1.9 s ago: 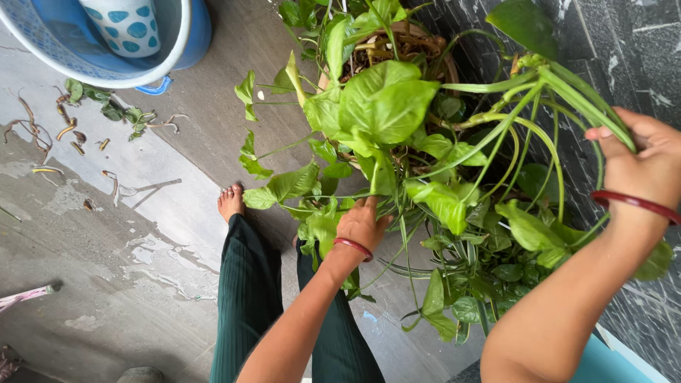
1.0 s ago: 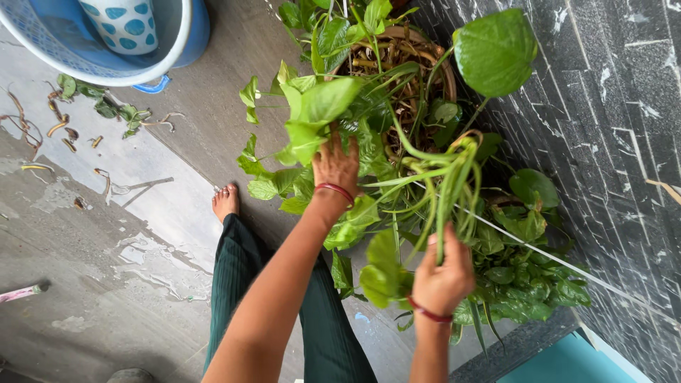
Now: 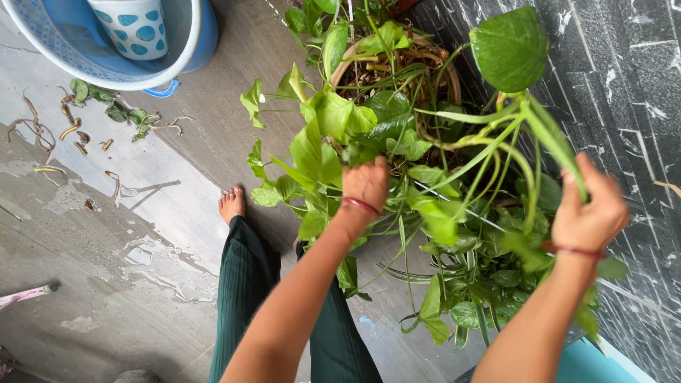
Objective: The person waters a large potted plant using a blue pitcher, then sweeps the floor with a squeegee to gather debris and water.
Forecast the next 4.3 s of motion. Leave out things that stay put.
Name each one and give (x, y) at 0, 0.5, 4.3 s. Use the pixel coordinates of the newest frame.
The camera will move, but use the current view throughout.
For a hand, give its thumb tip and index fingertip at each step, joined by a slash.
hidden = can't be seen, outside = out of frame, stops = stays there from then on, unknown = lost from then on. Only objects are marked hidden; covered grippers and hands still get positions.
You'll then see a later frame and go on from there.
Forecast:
bunch of long green leafy vine stems: (527, 126) (492, 106) (485, 108)
left hand: (380, 172)/(379, 168) (410, 181)/(399, 158) unknown
right hand: (573, 180)/(580, 159) (522, 142)/(545, 107) (461, 138)/(472, 126)

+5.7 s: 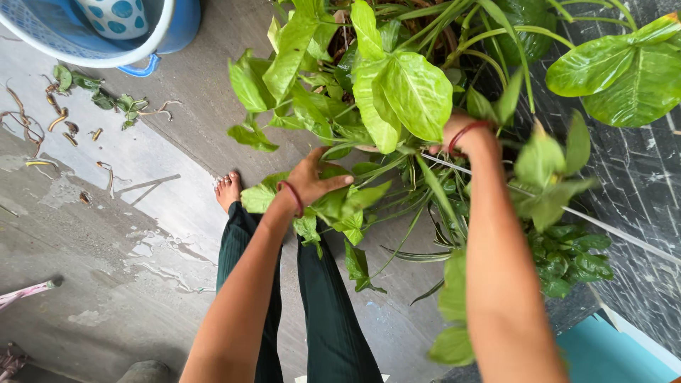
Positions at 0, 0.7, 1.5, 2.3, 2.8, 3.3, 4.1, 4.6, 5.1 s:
left hand: (350, 179)/(328, 146) (387, 72)/(380, 76) (397, 55)/(398, 63) (378, 107)/(381, 119) (337, 154)/(333, 158) (351, 183)/(342, 184) (415, 225)/(418, 210) stops
right hand: (427, 137)/(428, 132) (458, 132)/(454, 115) (399, 148)/(410, 137) (440, 141)/(445, 139) (436, 140)/(438, 141) (427, 142)/(429, 144) (438, 141)/(444, 137) (438, 146)/(446, 139) (445, 145)/(452, 134)

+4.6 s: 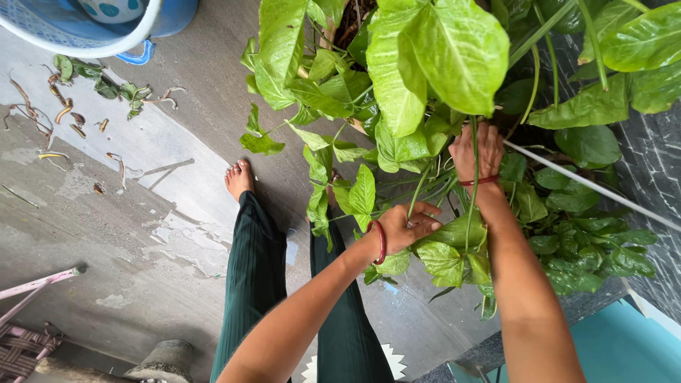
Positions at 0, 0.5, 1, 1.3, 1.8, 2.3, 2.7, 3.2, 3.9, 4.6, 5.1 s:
left hand: (437, 227)/(438, 213) (437, 227)/(438, 213) (431, 235)/(415, 207) (398, 223)/(355, 183) (351, 208)/(309, 170) (287, 152)/(260, 124) (278, 134)/(262, 110) (317, 118)/(320, 88) (323, 149)/(326, 138) outside outside
right hand: (458, 140)/(468, 133) (467, 139)/(474, 127) (492, 138)/(492, 129) (524, 163)/(526, 156) (514, 187)/(511, 182) (331, 120)/(341, 84) (406, 149)/(416, 127) (391, 162)/(382, 124) (371, 20)/outside outside (435, 27)/(442, 4)

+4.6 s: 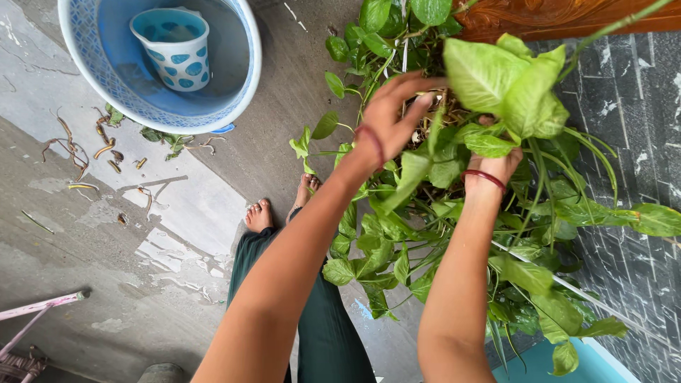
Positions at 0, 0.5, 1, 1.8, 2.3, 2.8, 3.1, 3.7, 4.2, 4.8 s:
blue and white spotted pitcher: (173, 47) (173, 47) (173, 47) (173, 47) (173, 47) (173, 47) (173, 47) (158, 12) (189, 14) (178, 22)
left hand: (426, 100)/(425, 77) (465, 12)/(462, 2) unknown
right hand: (489, 123)/(493, 114) (446, 133)/(453, 119) (522, 132)/(523, 116) (472, 142)/(484, 126) (492, 129)/(494, 123) (333, 100)/(335, 90) (182, 73)/(187, 47) (164, 31)/(178, 20) (186, 44)/(183, 30) (192, 61)/(194, 50)

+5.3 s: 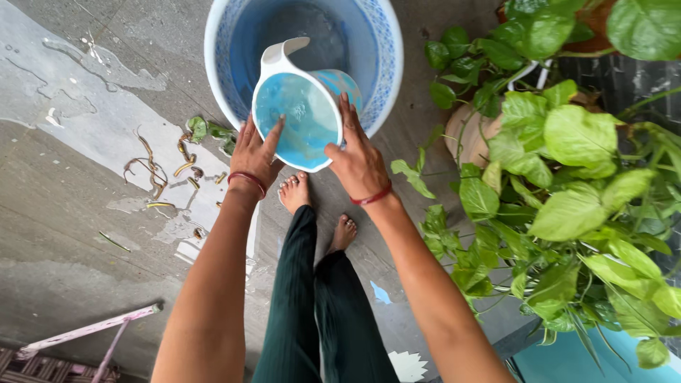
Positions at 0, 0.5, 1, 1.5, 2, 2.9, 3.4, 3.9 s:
blue and white spotted pitcher: (301, 115) (352, 158) (363, 316) outside outside outside outside outside
left hand: (287, 161)/(282, 114) (313, 190)/(311, 183) outside outside unknown
right hand: (332, 154)/(339, 152) (375, 212)/(371, 193) (470, 327)/(455, 314) outside unknown

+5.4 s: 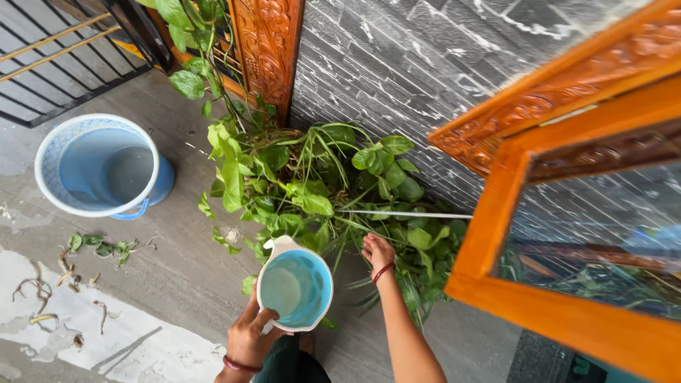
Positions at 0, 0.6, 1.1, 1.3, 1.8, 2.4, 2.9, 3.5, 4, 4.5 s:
blue and white spotted pitcher: (294, 287) (293, 245) (296, 247) (299, 248) (304, 253) (304, 258) stops
left hand: (287, 326)/(273, 315) (289, 280)/(276, 268) (297, 281)/(285, 270) (300, 285)/(288, 273) (308, 290)/(293, 278) (311, 291)/(296, 284) stops
right hand: (369, 235)/(368, 232) (356, 206)/(356, 207) (349, 195)/(357, 198) (357, 187)/(357, 191) (392, 183)/(395, 180) (307, 197)/(296, 187) (357, 196)/(352, 195) (345, 192)/(344, 190) (345, 185)/(344, 187) (333, 195)/(334, 192)

